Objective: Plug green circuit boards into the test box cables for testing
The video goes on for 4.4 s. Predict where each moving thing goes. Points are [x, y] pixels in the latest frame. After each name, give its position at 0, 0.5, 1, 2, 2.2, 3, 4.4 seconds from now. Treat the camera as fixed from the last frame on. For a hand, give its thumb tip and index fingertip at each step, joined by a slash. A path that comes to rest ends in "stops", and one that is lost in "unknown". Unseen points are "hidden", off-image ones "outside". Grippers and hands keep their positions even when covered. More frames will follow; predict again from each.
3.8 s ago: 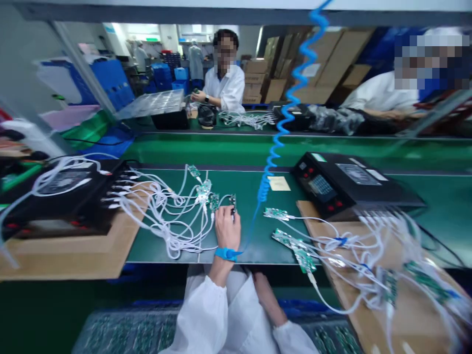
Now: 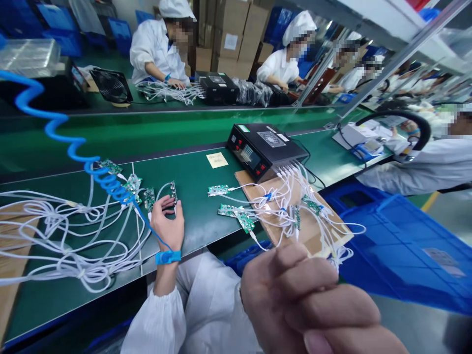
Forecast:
small green circuit board: [173, 193] [174, 194] [172, 192] hidden hidden hidden [177, 163]
white test cable: [162, 189] [162, 190] [158, 188] [173, 234] [174, 233] [161, 213] [158, 218]
left hand: [180, 201]/[171, 196] [179, 201]/[171, 197] [177, 203]/[171, 197] [161, 185]/[162, 188] [161, 186]/[165, 192] [170, 207]/[171, 208] [167, 207]/[174, 212]
right hand: [359, 324]/[304, 338] [344, 345]/outside [170, 171]/[174, 186] [163, 168]/[162, 192] unknown

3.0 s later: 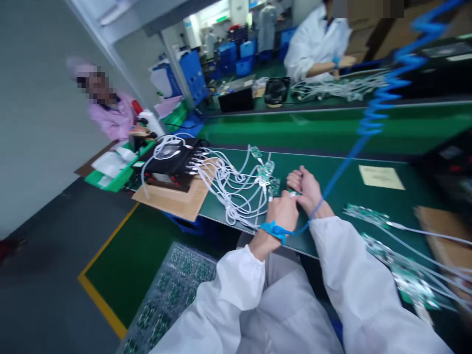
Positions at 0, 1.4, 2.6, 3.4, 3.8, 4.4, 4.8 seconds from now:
small green circuit board: hidden [316, 160] hidden hidden [285, 168] [303, 168] [279, 169]
small green circuit board: [274, 186] [274, 186] [274, 165] [267, 180] [276, 183] hidden hidden
white test cable: [293, 196] [293, 197] [299, 229] stops
white test cable: hidden [270, 200] [254, 183] [254, 181] [258, 185] [282, 212] [282, 212]
left hand: [292, 197]/[290, 199] [293, 194]/[296, 203] [264, 167]/[257, 177] [272, 174]/[242, 189] [277, 176]/[261, 188] [259, 185]/[257, 201] [267, 179]/[263, 181]
right hand: [297, 164]/[300, 173] [314, 139]/[320, 146] [288, 144]/[277, 159] [260, 157]/[253, 178] [302, 141]/[281, 166] [312, 136]/[312, 156] [267, 165]/[273, 169]

